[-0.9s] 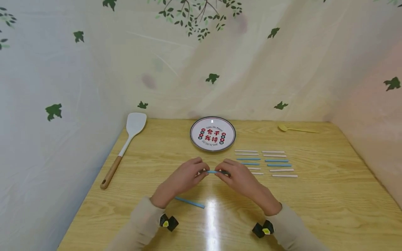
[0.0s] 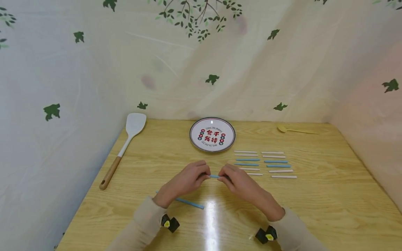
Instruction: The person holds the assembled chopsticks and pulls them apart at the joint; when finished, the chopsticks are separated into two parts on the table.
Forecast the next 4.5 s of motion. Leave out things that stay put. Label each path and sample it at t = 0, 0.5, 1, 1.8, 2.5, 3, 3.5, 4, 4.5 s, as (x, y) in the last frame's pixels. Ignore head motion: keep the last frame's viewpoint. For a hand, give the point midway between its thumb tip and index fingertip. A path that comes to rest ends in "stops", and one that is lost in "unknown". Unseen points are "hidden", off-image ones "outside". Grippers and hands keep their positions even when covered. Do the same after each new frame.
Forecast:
blue chopstick tip half: (210, 176) (171, 163) (200, 168) (248, 181) (256, 181) (257, 181) (258, 181) (257, 180) hidden
blue chopstick handle half: (217, 177) (261, 166) (271, 170) (285, 183) (284, 183) (284, 182) (284, 183) (281, 182) (289, 183)
left hand: (211, 177) (172, 165) (203, 170) (246, 180) (254, 180) (255, 180) (256, 180) (255, 178) (218, 179)
right hand: (220, 178) (260, 169) (271, 172) (285, 183) (283, 183) (283, 182) (284, 183) (277, 180) (242, 184)

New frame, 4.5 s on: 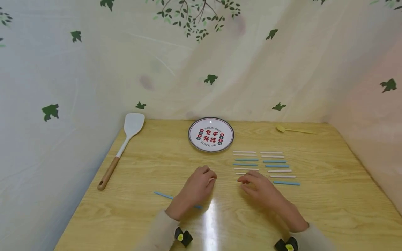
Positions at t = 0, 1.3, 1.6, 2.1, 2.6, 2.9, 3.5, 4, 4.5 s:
blue chopstick tip half: (165, 195) (171, 200) (179, 196) (206, 186) (211, 180) (211, 180) stops
blue chopstick handle half: (197, 207) (191, 206) (199, 198) (222, 187) (220, 181) (219, 182) (217, 181) (219, 183) (222, 184)
left hand: (217, 179) (169, 197) (175, 194) (202, 186) (210, 180) (212, 181) stops
right hand: (240, 184) (201, 207) (208, 199) (223, 186) (220, 181) (219, 182) (222, 183) (224, 183) (228, 184)

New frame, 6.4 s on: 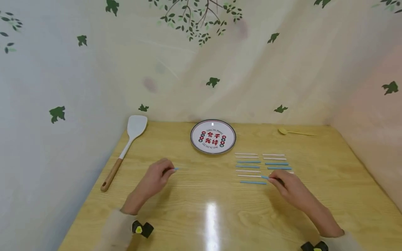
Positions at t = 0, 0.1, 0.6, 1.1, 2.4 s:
blue chopstick tip half: (175, 169) (180, 170) (227, 184) (258, 190) (264, 191)
blue chopstick handle half: (267, 178) (268, 180) (286, 188) (288, 192) (289, 193)
left hand: (179, 171) (182, 173) (228, 184) (255, 187) (261, 188)
right hand: (267, 180) (270, 182) (286, 188) (288, 192) (288, 194)

